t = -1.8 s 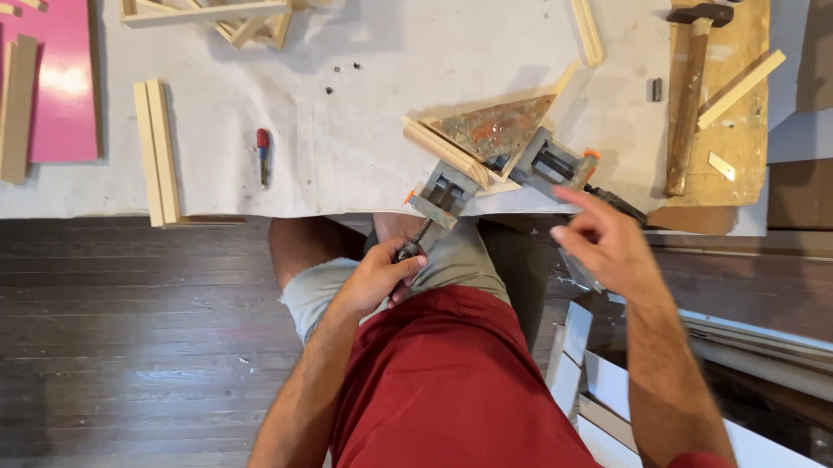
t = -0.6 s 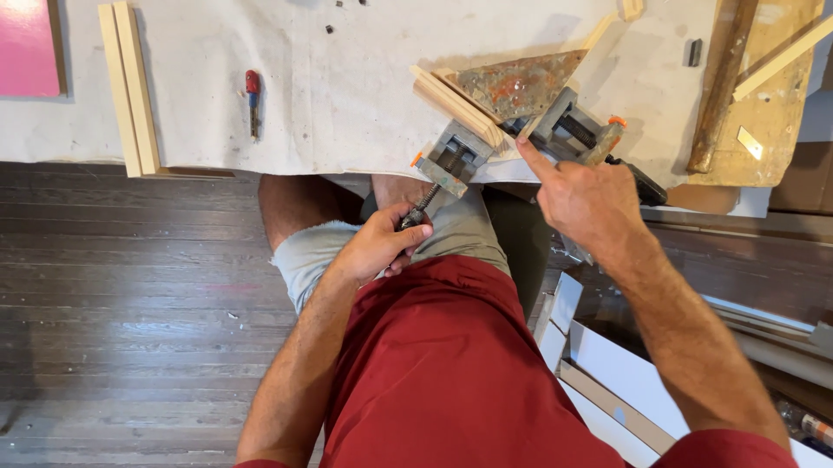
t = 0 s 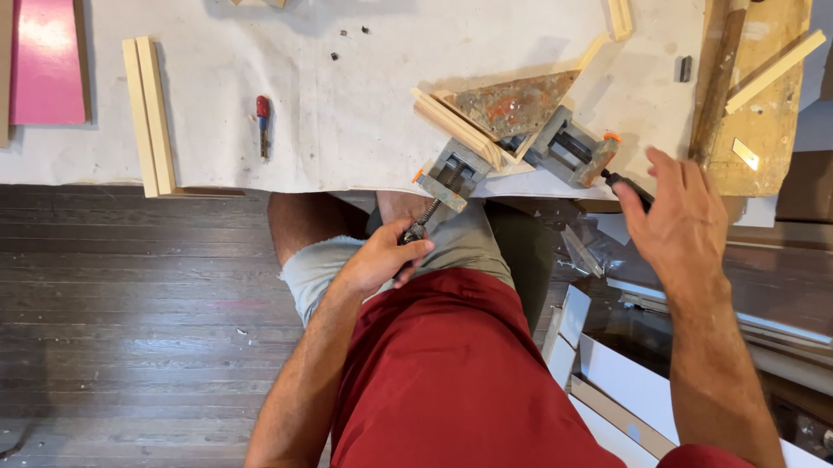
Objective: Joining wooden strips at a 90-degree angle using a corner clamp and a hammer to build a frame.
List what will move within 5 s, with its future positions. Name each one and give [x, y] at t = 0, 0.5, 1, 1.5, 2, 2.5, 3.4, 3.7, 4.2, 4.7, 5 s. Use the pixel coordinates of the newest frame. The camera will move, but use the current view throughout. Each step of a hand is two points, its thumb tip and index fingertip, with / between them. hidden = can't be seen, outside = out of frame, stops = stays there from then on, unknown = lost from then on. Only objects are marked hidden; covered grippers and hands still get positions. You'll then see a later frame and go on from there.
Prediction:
grey metal corner clamp: [513, 151] [504, 194] [487, 165] [502, 129] stops
paint-stained triangular block: [510, 104] [520, 155] [478, 121] [477, 98] stops
wooden-handled hammer: [718, 81] [718, 81] [718, 81] [718, 81] [718, 81] [718, 81] [631, 261] [646, 247] [616, 239] [621, 213] [620, 212]
L-shaped pair of wooden strips: [552, 110] [559, 163] [521, 117] [507, 90] stops
thick wooden spacer block: [456, 131] [458, 156] [430, 155] [442, 132] stops
small metal V-nail: [364, 30] [364, 30] [364, 30] [364, 30] [377, 79] [394, 140] [530, 258] [534, 257] hidden hidden hidden
left hand: [431, 244]/[421, 246] [392, 244]/[406, 240] [430, 265]/[421, 262] [352, 138]/[357, 138] [340, 41]/[346, 33] [403, 143]/[409, 143] [526, 252]/[529, 252] [528, 247]/[536, 248] [517, 250]/[526, 245] [497, 167]/[496, 170] [488, 136]/[493, 146]
right hand: [615, 188]/[643, 156] [560, 236]/[579, 243] [646, 197]/[662, 193] [639, 214]/[616, 224] [629, 247]/[617, 261] [689, 168]/[715, 158] [537, 270]/[524, 261] [530, 266]/[524, 268] [523, 266]/[521, 271] [549, 247]/[541, 230] [555, 250]/[542, 242]

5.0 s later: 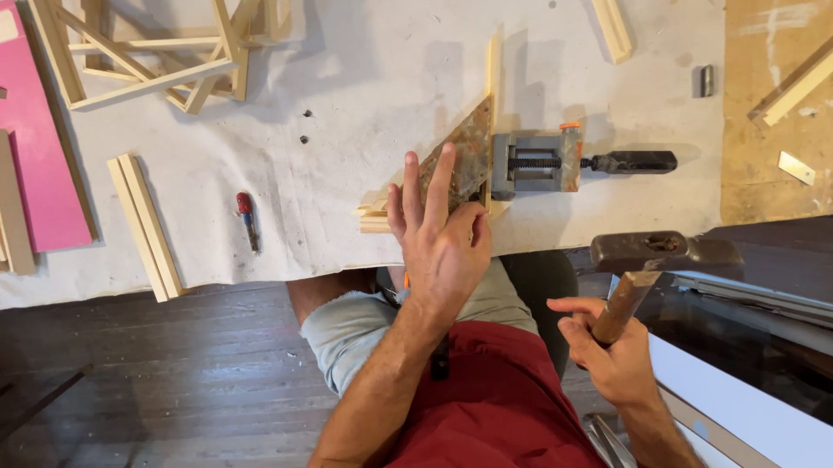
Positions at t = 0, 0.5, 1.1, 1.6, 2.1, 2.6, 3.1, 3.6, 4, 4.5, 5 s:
wooden-handled hammer: [633, 289] [623, 283] [581, 283] [563, 282] [552, 277] [554, 277] [580, 276] [547, 272] [536, 268] [532, 270] [540, 273]
left hand: [472, 213]/[479, 226] [468, 210]/[474, 221] [472, 208]/[475, 217] [475, 207]/[476, 218] [474, 213]/[477, 214] [472, 211]/[474, 219] [459, 219]/[423, 181] [466, 203]/[430, 143] stops
right hand: [566, 320]/[552, 308] [567, 314]/[555, 310] [589, 341]/[593, 309] [589, 359]/[596, 308] [580, 351]/[582, 303] [580, 351]/[583, 305] [605, 360]/[611, 307] [579, 352]/[580, 305] [571, 344]/[565, 299] [565, 347]/[565, 304] [571, 349]/[567, 318]

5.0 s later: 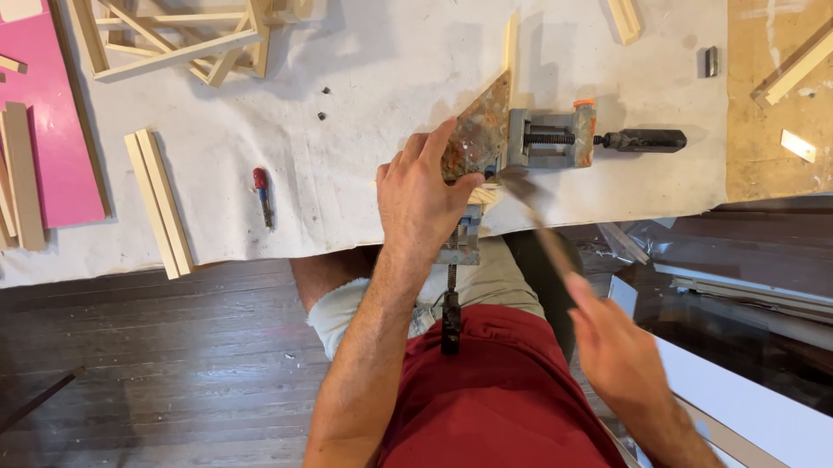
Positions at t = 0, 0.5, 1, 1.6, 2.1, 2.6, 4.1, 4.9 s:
grey metal corner clamp: [515, 155] [515, 155] [515, 173] [496, 178] [496, 180] [498, 210] [492, 202] [481, 185]
paint-stained triangular block: [479, 133] [479, 133] [493, 133] [480, 139] [483, 141] [497, 168] [490, 158] [473, 154]
wooden-handled hammer: [554, 250] [595, 237] [731, 79] [778, 44] [766, 89] stops
L-shaped pair of wooden strips: [506, 124] [506, 124] [523, 128] [524, 130] [530, 137] [546, 168] [535, 168] [518, 178]
thick wooden spacer block: [482, 196] [482, 196] [492, 206] [445, 189] [441, 187] [438, 189] [431, 191] [423, 215]
left hand: [480, 178]/[448, 118] [481, 177]/[450, 117] [477, 192]/[457, 136] [438, 297]/[417, 274] [437, 297]/[414, 272] [396, 288]/[386, 278] [363, 309]/[349, 295] [459, 231]/[391, 185]
right hand: [586, 324]/[581, 294] [611, 314]/[622, 269] [718, 168]/[747, 116] [753, 113]/[784, 81] [651, 193]/[663, 166] [585, 272]/[591, 272] [641, 257]/[617, 274] [498, 214]/[538, 142]

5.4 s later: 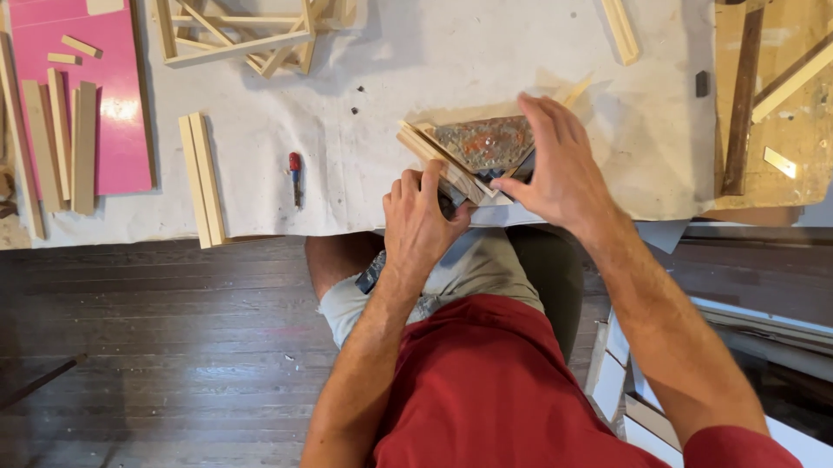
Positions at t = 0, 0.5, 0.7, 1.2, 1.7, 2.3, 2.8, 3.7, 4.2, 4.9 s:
paint-stained triangular block: [487, 142] [478, 92] stops
L-shaped pair of wooden strips: [521, 160] [525, 149] [523, 151] [526, 129] [509, 247] [519, 287] [512, 286] [497, 282] [500, 277] [496, 263]
left hand: [464, 213]/[439, 164] [460, 183]/[434, 158] [466, 167]/[442, 145] [464, 166]/[466, 132] [474, 271]/[486, 268] [479, 318]/[489, 303] outside [492, 323]/[504, 324] [495, 317]/[502, 317] [477, 306]/[489, 308]
right hand: [497, 186]/[519, 103] [560, 124]/[537, 108] [563, 127]/[534, 120] [582, 122]/[572, 95] [527, 269]/[526, 244] [554, 319]/[530, 282] [599, 271]/[590, 240] [524, 269]/[511, 262] [525, 272]/[515, 258] [515, 319]/[519, 227]

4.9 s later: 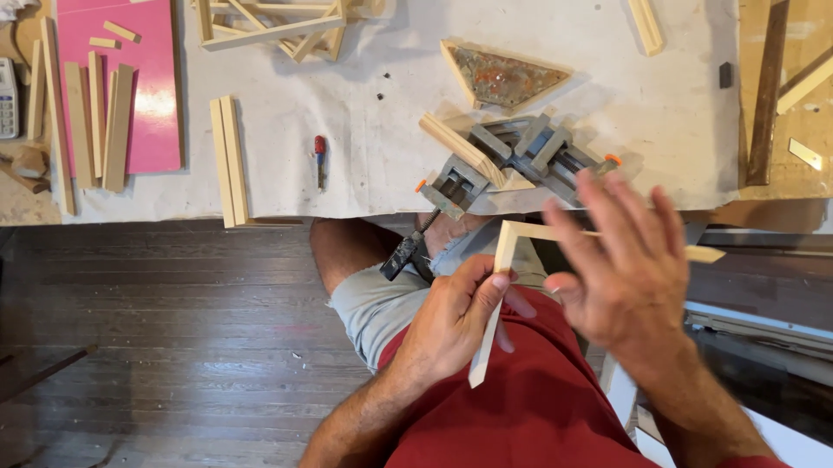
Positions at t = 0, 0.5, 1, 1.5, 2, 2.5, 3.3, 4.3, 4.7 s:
grey metal corner clamp: [508, 161] [508, 161] [508, 161] [508, 161] [508, 161] [508, 161] [504, 158] [568, 150] [565, 147]
L-shaped pair of wooden strips: [527, 230] [530, 232] [530, 247] [286, 187] [263, 168] stops
thick wooden spacer block: [462, 149] [462, 149] [462, 149] [462, 149] [462, 149] [462, 149] [476, 161] [546, 177] [555, 175]
left hand: [506, 275]/[516, 281] [505, 279]/[514, 282] [500, 298]/[490, 271] [273, 271]/[273, 251] [284, 233]/[283, 233] [314, 240]/[307, 235] [466, 172]/[485, 152] [532, 193]/[550, 161] [530, 182]/[561, 168]
right hand: [547, 284]/[550, 197] [544, 306]/[535, 205] [551, 316]/[545, 205] [592, 235]/[596, 225] [592, 243]/[572, 241] [658, 208]/[662, 210] [539, 174]/[554, 118] [804, 171]/[815, 164] [807, 168]/[814, 163]

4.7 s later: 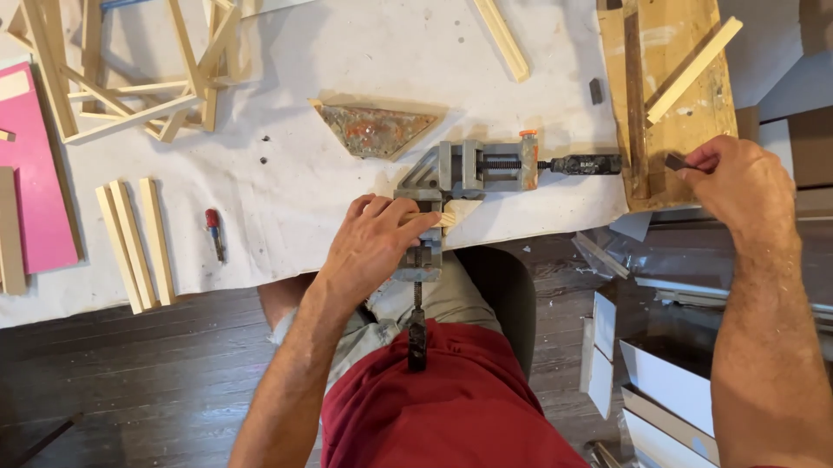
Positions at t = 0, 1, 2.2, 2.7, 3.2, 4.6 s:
thick wooden spacer block: [437, 220] [345, 227] [353, 231] [380, 229] stops
mitred wooden strip: [694, 70] [694, 70] [694, 70] [694, 70] [685, 81] [384, 213]
small sandpaper piece: [677, 162] [445, 214] [457, 249] [563, 204] [671, 157] [671, 157]
left hand: [410, 233]/[434, 218] [420, 238]/[412, 225] [449, 272]/[435, 239] [337, 259]/[345, 276] [305, 270]/[329, 302] [351, 217]/[368, 208]
right hand: [685, 174]/[691, 168] [463, 223]/[464, 222] [472, 259]/[462, 251] [664, 217]/[675, 204] [690, 92]/[710, 110] [469, 256]/[456, 249]

